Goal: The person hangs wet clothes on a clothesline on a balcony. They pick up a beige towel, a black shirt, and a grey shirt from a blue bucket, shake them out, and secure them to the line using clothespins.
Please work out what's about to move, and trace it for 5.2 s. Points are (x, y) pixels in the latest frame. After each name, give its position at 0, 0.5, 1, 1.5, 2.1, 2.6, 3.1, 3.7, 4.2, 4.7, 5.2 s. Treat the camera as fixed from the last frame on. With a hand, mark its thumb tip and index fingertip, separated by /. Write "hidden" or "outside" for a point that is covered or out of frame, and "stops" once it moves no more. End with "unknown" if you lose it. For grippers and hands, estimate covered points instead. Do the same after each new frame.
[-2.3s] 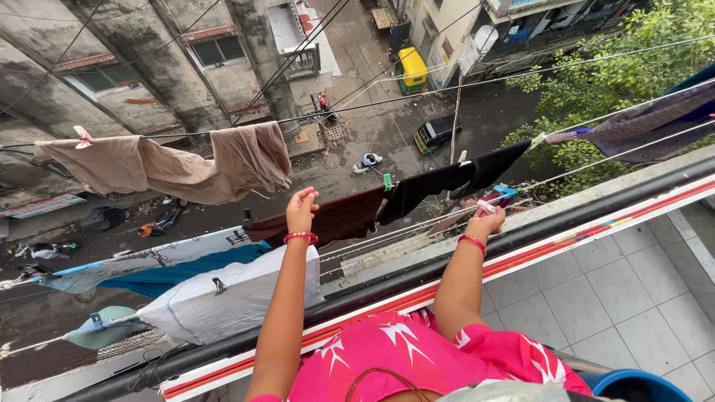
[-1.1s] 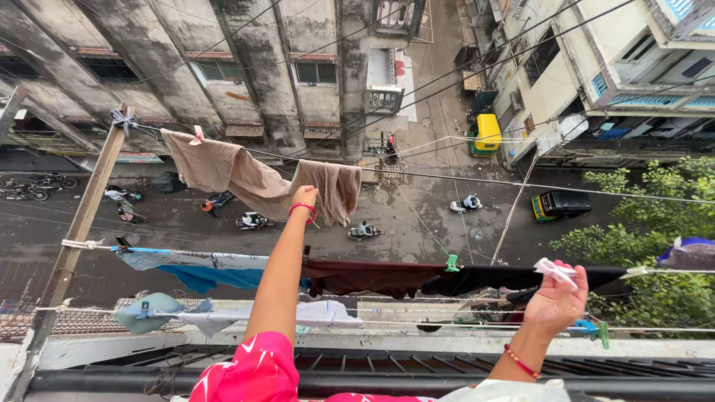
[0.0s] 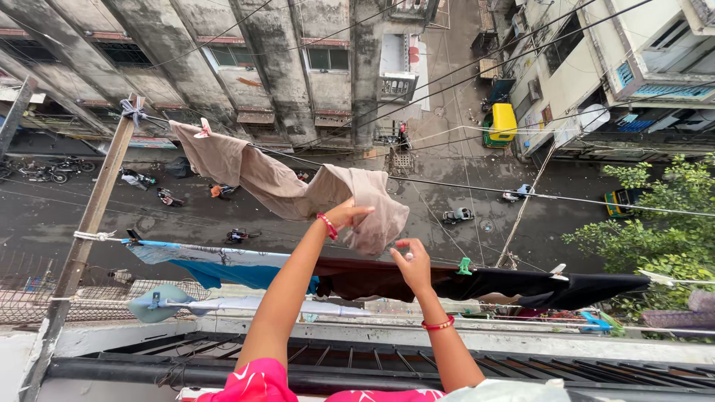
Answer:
beige trousers: (293, 194) (297, 193) (301, 189) (298, 186) (299, 172) (290, 169) (286, 174) (290, 180) (292, 185) stops
white clothespin: (407, 255) (386, 254) hidden hidden hidden hidden hidden (440, 172) (431, 216) (420, 265) (414, 248)
left hand: (371, 209)/(375, 199) (372, 201)/(372, 181) (392, 232)/(384, 191) (356, 189)/(367, 181) (352, 104)/(354, 92) (367, 93)/(359, 94) (342, 93)/(345, 92) (361, 165)/(363, 173) (344, 183)/(345, 181) (351, 159)/(354, 154) (350, 167)/(353, 155)
right hand: (393, 251)/(400, 244) (372, 250)/(387, 229) (397, 235)/(408, 232) (422, 185)/(419, 186) (403, 124)/(407, 110) (419, 97)/(419, 94) (418, 97)/(418, 95) (436, 179)/(430, 178) (401, 221)/(400, 220) (416, 247)/(408, 254) (412, 244)/(412, 244)

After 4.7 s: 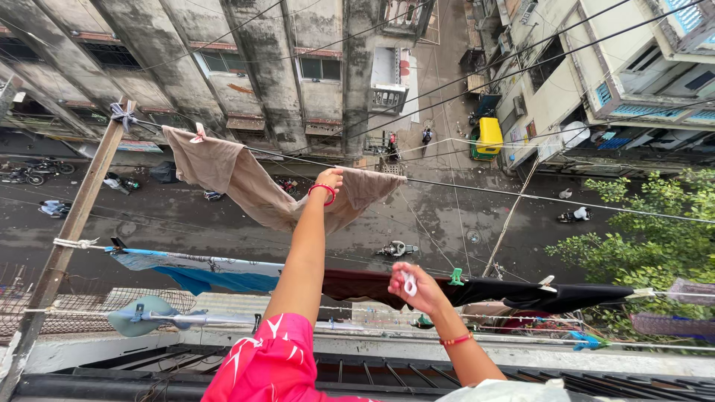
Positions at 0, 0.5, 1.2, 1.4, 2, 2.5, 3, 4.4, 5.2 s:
beige trousers: (277, 201) (280, 201) (267, 199) (268, 196) (390, 159) stops
white clothespin: (409, 284) (403, 266) (367, 190) (387, 174) (458, 116) stops
left hand: (342, 172)/(345, 167) (341, 180)/(344, 168) (338, 188)/(334, 187) (339, 187)/(335, 185) (352, 229)/(352, 221) (502, 340)/(508, 333) outside outside outside
right hand: (406, 265)/(397, 272) (402, 261)/(402, 261) (375, 192)/(371, 184) (367, 197)/(366, 187) (503, 295)/(529, 285) outside outside outside outside

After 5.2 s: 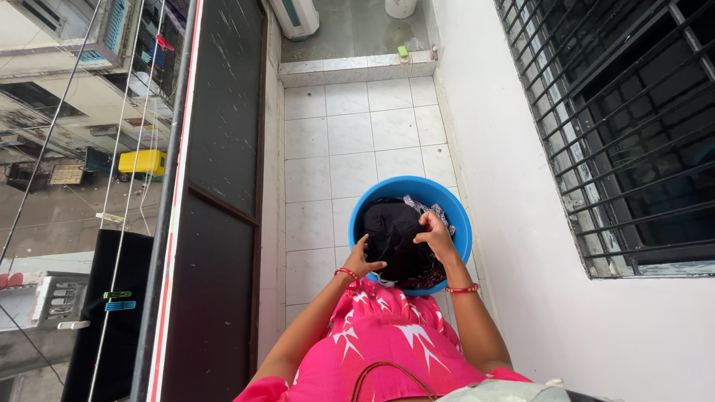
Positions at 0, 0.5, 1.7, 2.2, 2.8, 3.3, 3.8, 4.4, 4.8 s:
black trousers: (393, 234) (405, 205) (229, 258) (2, 358) outside outside outside outside outside
left hand: (386, 264)/(366, 233) (388, 190)/(390, 177) (139, 267)/(131, 255) outside outside outside outside outside outside
right hand: (415, 239)/(422, 224) (437, 230)/(447, 192) (309, 194)/(297, 150) (73, 229)/(40, 196) outside outside outside outside outside

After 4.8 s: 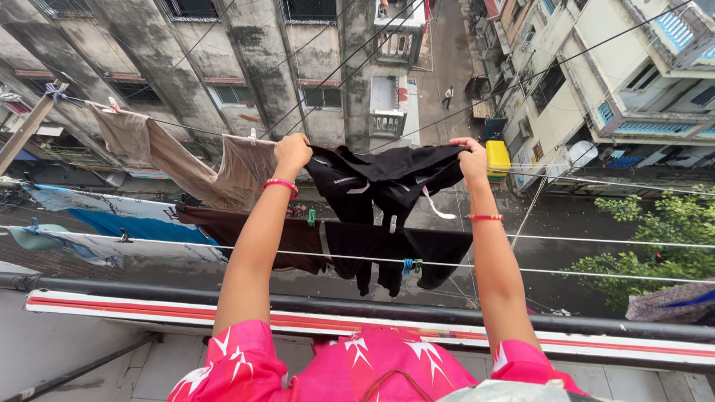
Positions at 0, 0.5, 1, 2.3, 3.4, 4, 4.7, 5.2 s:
black trousers: (380, 179) (382, 168) (379, 151) (381, 208) (379, 215) (379, 215) (379, 215) (384, 212)
green clothespin: (418, 266) (418, 266) (418, 266) (418, 266) (418, 266) (425, 319) (427, 307) (429, 271)
left hand: (303, 145)/(306, 140) (307, 151)/(308, 140) (300, 101)/(301, 100) (330, 214)/(320, 197) (324, 251)/(323, 243) (350, 267)/(355, 262) (349, 245)/(352, 241) (335, 204)/(323, 194)
right hand: (459, 154)/(452, 142) (463, 152)/(467, 151) (492, 108)/(486, 93) (429, 216)/(433, 192) (442, 226)/(449, 214) (422, 316)/(427, 325) (433, 318)/(429, 307) (445, 286)/(443, 277)

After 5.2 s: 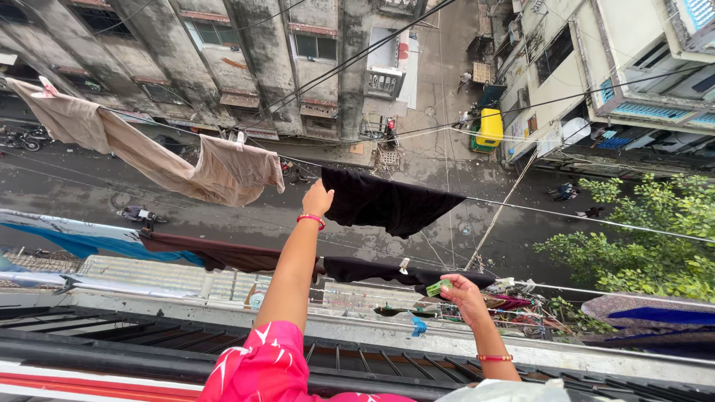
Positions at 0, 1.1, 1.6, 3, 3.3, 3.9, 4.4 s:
black trousers: (385, 203) (380, 200) (363, 195) (358, 214) (363, 220) (355, 212) (354, 198)
green clothespin: (438, 287) (358, 183) (349, 152) (313, 143) stops
left hand: (332, 189)/(319, 177) (322, 165)/(323, 170) (300, 153)/(289, 148) (285, 192)/(281, 174) (310, 203)/(293, 184) (403, 233)/(402, 224) (400, 205)/(399, 207)
right hand: (444, 286)/(442, 276) (371, 185)/(365, 183) (364, 156)/(365, 153) (440, 213)/(449, 212) (424, 235)/(434, 239) (438, 207)/(436, 201) (427, 230)/(434, 220)

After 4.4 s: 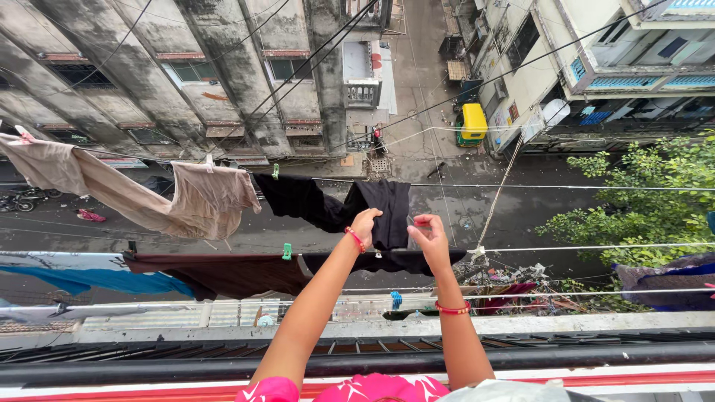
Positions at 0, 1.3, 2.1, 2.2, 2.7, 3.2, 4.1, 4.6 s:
black trousers: (335, 208) (349, 190) (361, 198) (362, 194) (378, 187) (371, 185) (356, 213) (341, 219)
left hand: (383, 208)/(382, 210) (358, 130)/(358, 129) (383, 129)/(384, 126) (384, 127)/(383, 129) (414, 116)/(409, 116) (401, 131)/(403, 125) (420, 182)/(414, 187) (383, 207)/(379, 199)
right hand: (410, 228)/(416, 217) (413, 127)/(421, 121) (426, 136)/(421, 128) (429, 130)/(424, 119) (466, 124)/(462, 114) (456, 118)/(455, 107) (464, 178)/(458, 181) (426, 241)/(425, 244)

